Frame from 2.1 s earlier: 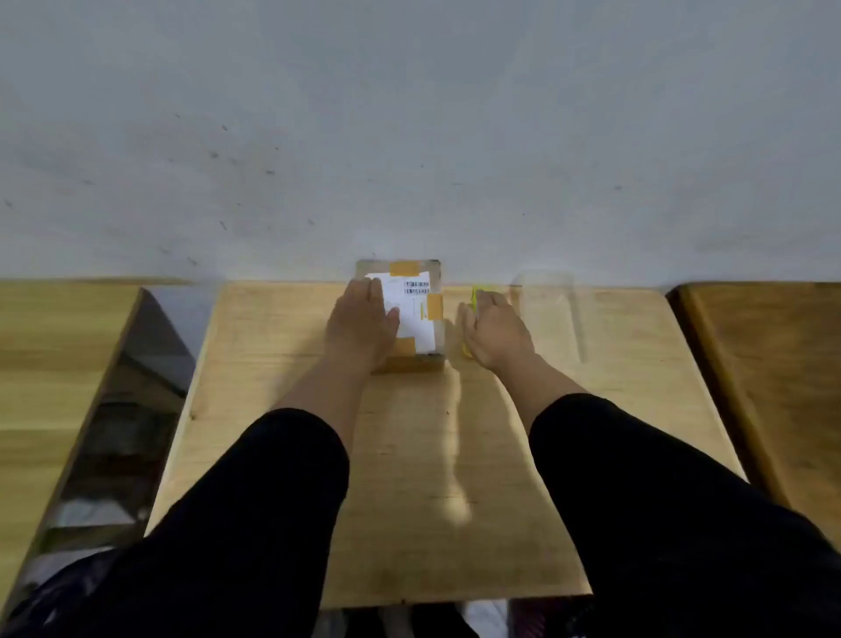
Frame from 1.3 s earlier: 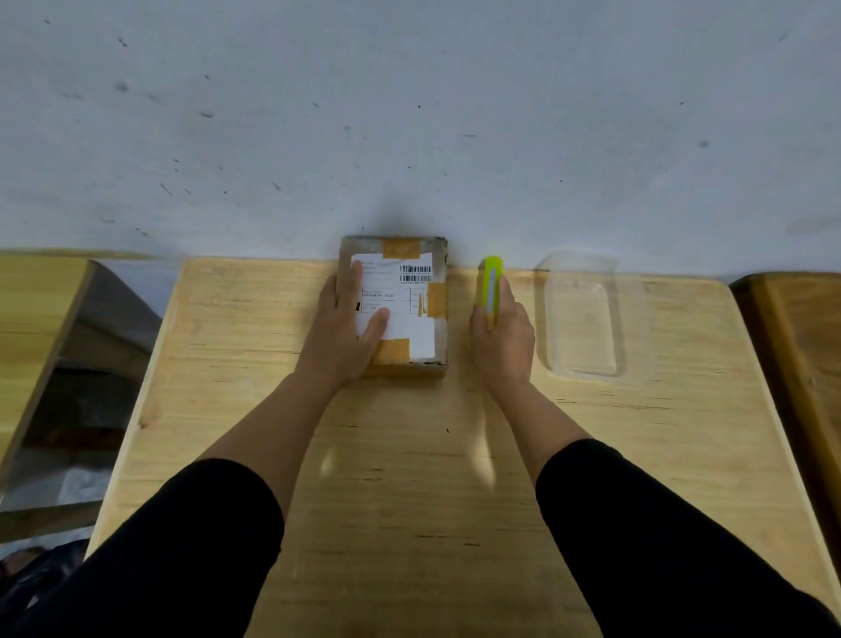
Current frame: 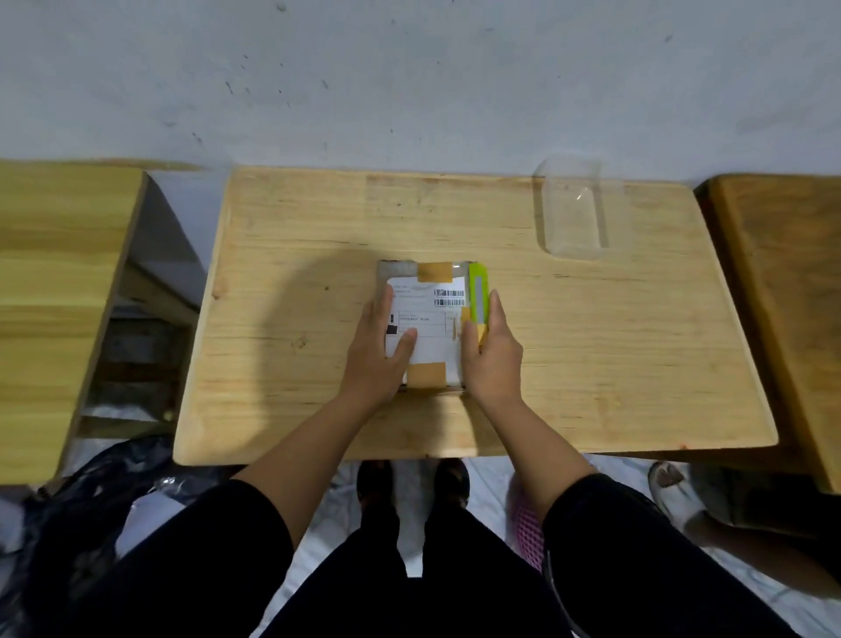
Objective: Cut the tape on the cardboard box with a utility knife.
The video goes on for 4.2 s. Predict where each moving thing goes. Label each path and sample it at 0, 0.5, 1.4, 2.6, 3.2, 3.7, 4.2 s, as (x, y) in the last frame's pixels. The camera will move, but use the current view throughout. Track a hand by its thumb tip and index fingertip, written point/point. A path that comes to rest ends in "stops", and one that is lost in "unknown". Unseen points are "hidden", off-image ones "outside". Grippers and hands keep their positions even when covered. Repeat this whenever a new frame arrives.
green and yellow utility knife: (478, 303) (467, 270) (457, 244) (494, 242) (516, 339) (508, 334) (511, 358)
left hand: (410, 325)/(387, 281) (408, 295)/(381, 257) (407, 297)/(379, 257) (407, 295)/(379, 256) (408, 310)/(385, 270) (405, 310)/(378, 268) (405, 310)/(378, 270)
right hand: (470, 318)/(495, 287) (470, 291)/(469, 248) (475, 241)/(441, 230) (511, 230)/(472, 235) (524, 348)/(511, 318) (516, 342)/(507, 312) (519, 364)/(503, 333)

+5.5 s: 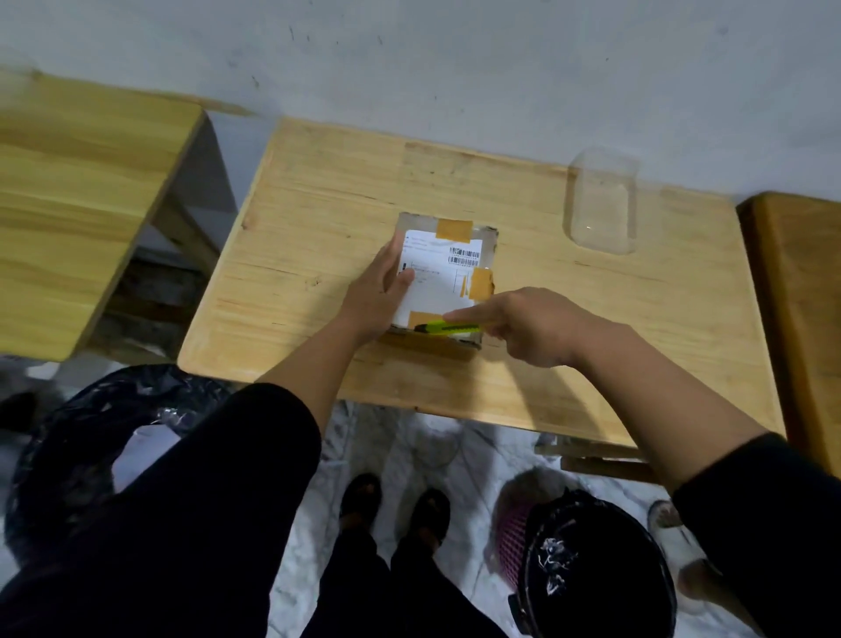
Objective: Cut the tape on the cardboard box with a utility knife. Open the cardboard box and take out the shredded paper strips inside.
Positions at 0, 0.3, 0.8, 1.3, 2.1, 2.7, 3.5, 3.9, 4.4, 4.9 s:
cardboard box with white label: (440, 279) (441, 278) (438, 279) (438, 279) (438, 280) (440, 281) (434, 269) (433, 278) (431, 279) (434, 255)
green and yellow utility knife: (457, 326) (502, 335) (490, 327) (492, 345) (541, 228) (541, 188) stops
left hand: (410, 267)/(398, 230) (411, 266)/(398, 227) (408, 265)/(396, 226) (410, 265)/(397, 226) (407, 266)/(397, 225) (410, 266)/(400, 224) (382, 269)/(355, 226) (418, 328)/(365, 239) (413, 321)/(369, 230) (411, 317)/(370, 227)
right hand: (503, 325)/(438, 307) (527, 332)/(482, 314) (493, 327)/(486, 296) (483, 361)/(492, 300) (535, 261)/(552, 238) (530, 198)/(552, 182) (487, 283)/(499, 251) (476, 326)/(488, 303) (502, 249)/(499, 236) (515, 146)/(530, 124)

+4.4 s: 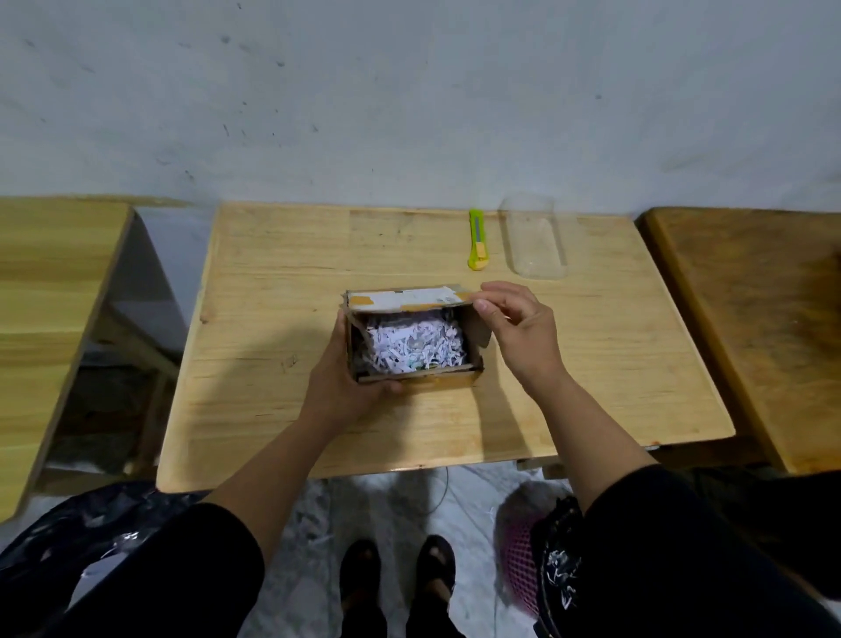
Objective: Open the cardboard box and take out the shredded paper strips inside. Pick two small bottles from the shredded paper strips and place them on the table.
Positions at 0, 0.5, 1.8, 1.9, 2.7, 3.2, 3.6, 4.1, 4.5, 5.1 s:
cardboard box with white label: (414, 342) (411, 319) stops
bunch of white shredded paper strips: (414, 345) (414, 345) (413, 341) (412, 343) (409, 340) (412, 325) (470, 271) (604, 307) (578, 340) (583, 341)
small mint-green bottle on cardboard backing: hidden hidden hidden hidden hidden hidden (479, 291) (609, 325) (581, 354) (581, 356)
left hand: (404, 385)/(343, 306) (402, 381)/(343, 303) (405, 369)/(397, 290) (400, 369)/(390, 294) (401, 358)/(393, 305) (407, 344)/(395, 282) (451, 298)/(458, 220) (610, 338)/(596, 270) (573, 363)/(564, 307) (583, 358)/(576, 313)
right hand: (475, 305)/(470, 294) (465, 214)/(471, 192) (432, 363)/(405, 292) (432, 359)/(404, 293) (414, 348)/(405, 299) (416, 351)/(402, 288) (481, 310)/(469, 234) (612, 340)/(596, 274) (589, 362)/(572, 302) (589, 349)/(580, 307)

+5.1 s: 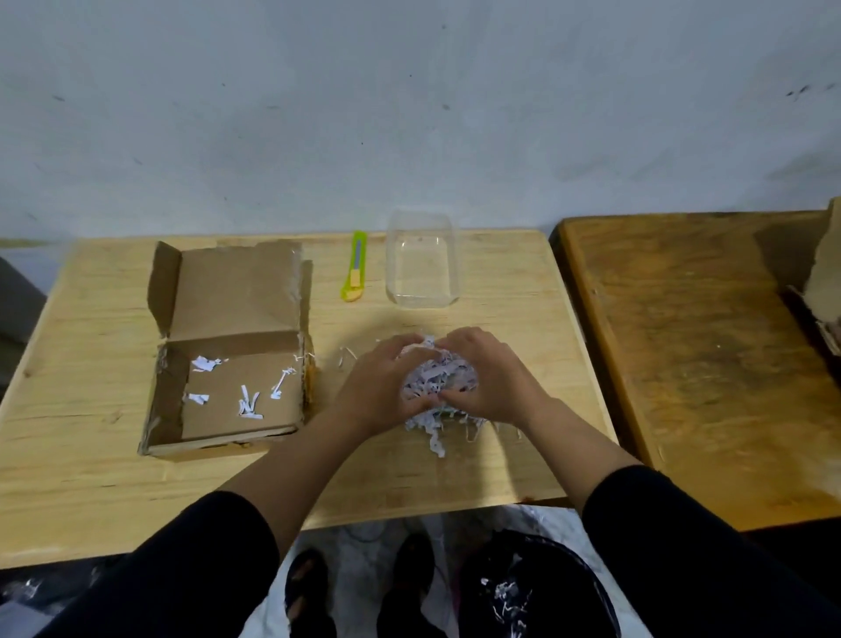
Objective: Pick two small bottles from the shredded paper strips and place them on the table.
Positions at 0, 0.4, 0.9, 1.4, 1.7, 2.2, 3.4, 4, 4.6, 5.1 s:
bunch of white shredded paper strips: (440, 383) (441, 377) (437, 379) (408, 357) (411, 356) (407, 360) (420, 359) (425, 373) (437, 381) (437, 381)
small mint-green bottle on cardboard backing: hidden hidden (433, 371) (433, 371) (433, 371) (433, 371) (436, 343) (435, 345) (440, 358) (437, 354)
left hand: (436, 404)/(435, 350) (389, 358)/(395, 345) (391, 360)/(396, 343) (409, 390)/(406, 374) (409, 400)/(410, 383) (393, 401)/(397, 387) (421, 369)/(422, 340) (401, 356)/(398, 326) (402, 367)/(401, 336) (404, 366)/(397, 331)
right hand: (439, 393)/(436, 343) (488, 353)/(481, 345) (479, 359)/(477, 356) (457, 393)/(469, 395) (458, 421)/(470, 394) (471, 387)/(472, 384) (458, 390)/(450, 375) (467, 342)/(452, 327) (475, 347)/(461, 343) (460, 364)/(453, 340)

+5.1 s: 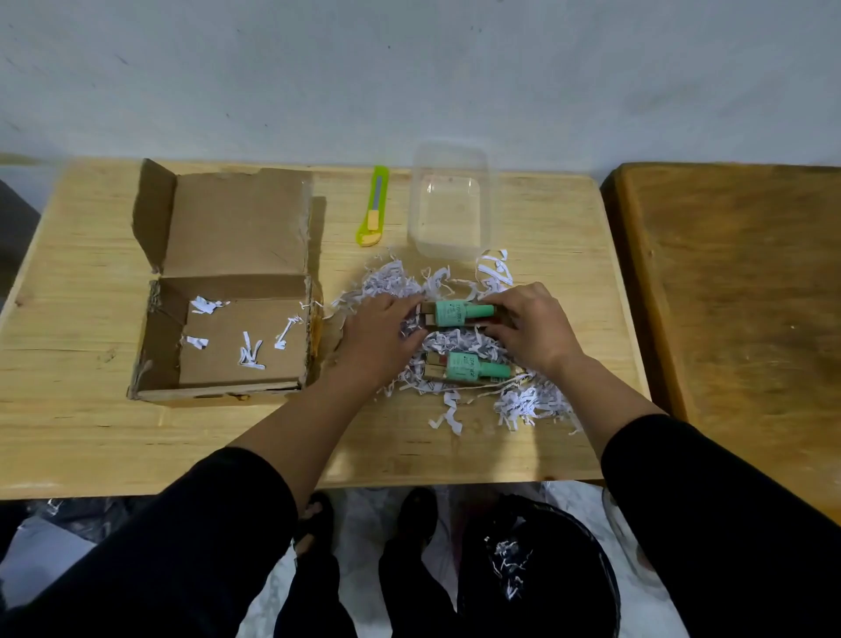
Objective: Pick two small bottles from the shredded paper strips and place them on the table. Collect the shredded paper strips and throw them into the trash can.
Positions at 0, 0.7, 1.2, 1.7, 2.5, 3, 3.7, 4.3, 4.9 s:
bunch of white shredded paper strips: (444, 342) (444, 342) (444, 342) (444, 342) (447, 326) (463, 333) (463, 333) (463, 333) (454, 346)
small mint-green bottle on cardboard backing: (461, 313) (533, 231) (538, 215) stops
small mint-green bottle on cardboard backing: (473, 368) (473, 368) (473, 368) (473, 368) (473, 369) (472, 367) (529, 274) (544, 243) (548, 246)
left hand: (422, 324)/(417, 284) (425, 307)/(414, 271) (417, 309)/(417, 274) (425, 305)/(427, 279) (451, 390)/(452, 333) (448, 387)/(449, 330) (447, 378)/(449, 325) (450, 370)/(443, 331) (431, 313)/(401, 262)
right hand: (485, 327)/(480, 298) (546, 263)/(562, 239) (555, 230)/(567, 215) (521, 262)/(527, 256) (485, 392)/(493, 350) (495, 370)/(494, 352) (558, 290)/(561, 282) (567, 250)/(570, 247) (480, 296)/(494, 257)

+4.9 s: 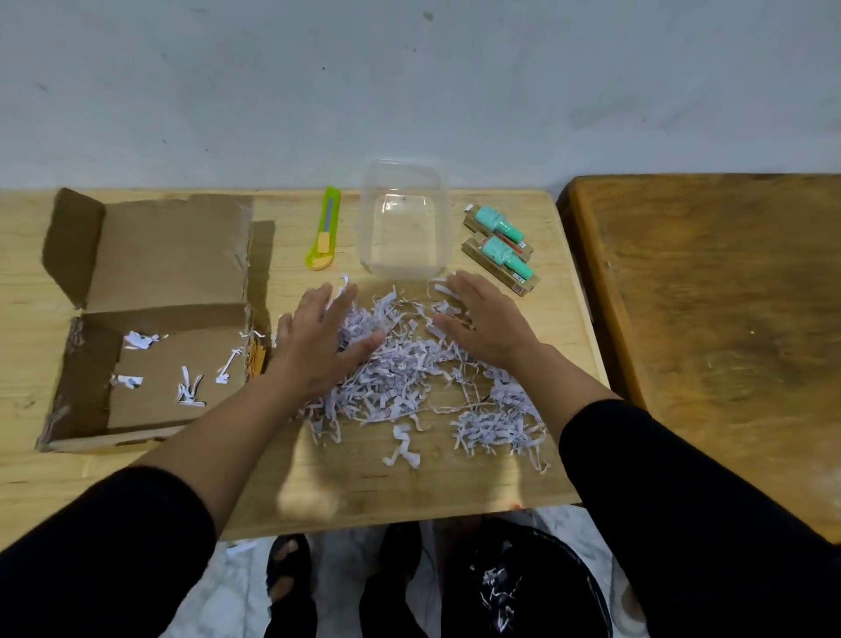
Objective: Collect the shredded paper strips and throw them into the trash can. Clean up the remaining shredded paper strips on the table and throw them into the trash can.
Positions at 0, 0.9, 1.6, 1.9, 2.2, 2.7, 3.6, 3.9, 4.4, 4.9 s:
bunch of white shredded paper strips: (407, 368) (430, 394) (414, 366) (434, 348) (513, 362) (641, 615) (508, 612) stops
left hand: (383, 335)/(353, 283) (397, 480)/(382, 344) (413, 390)/(414, 345) (422, 382)/(426, 331) (487, 426)/(520, 362) outside outside outside/(734, 637) (817, 498)/(758, 369) (390, 428)/(358, 385)
right hand: (436, 314)/(450, 274) (471, 473)/(485, 355) (406, 392)/(416, 336) (425, 392)/(443, 327) (499, 445)/(537, 360) outside outside outside outside (415, 491)/(483, 403)

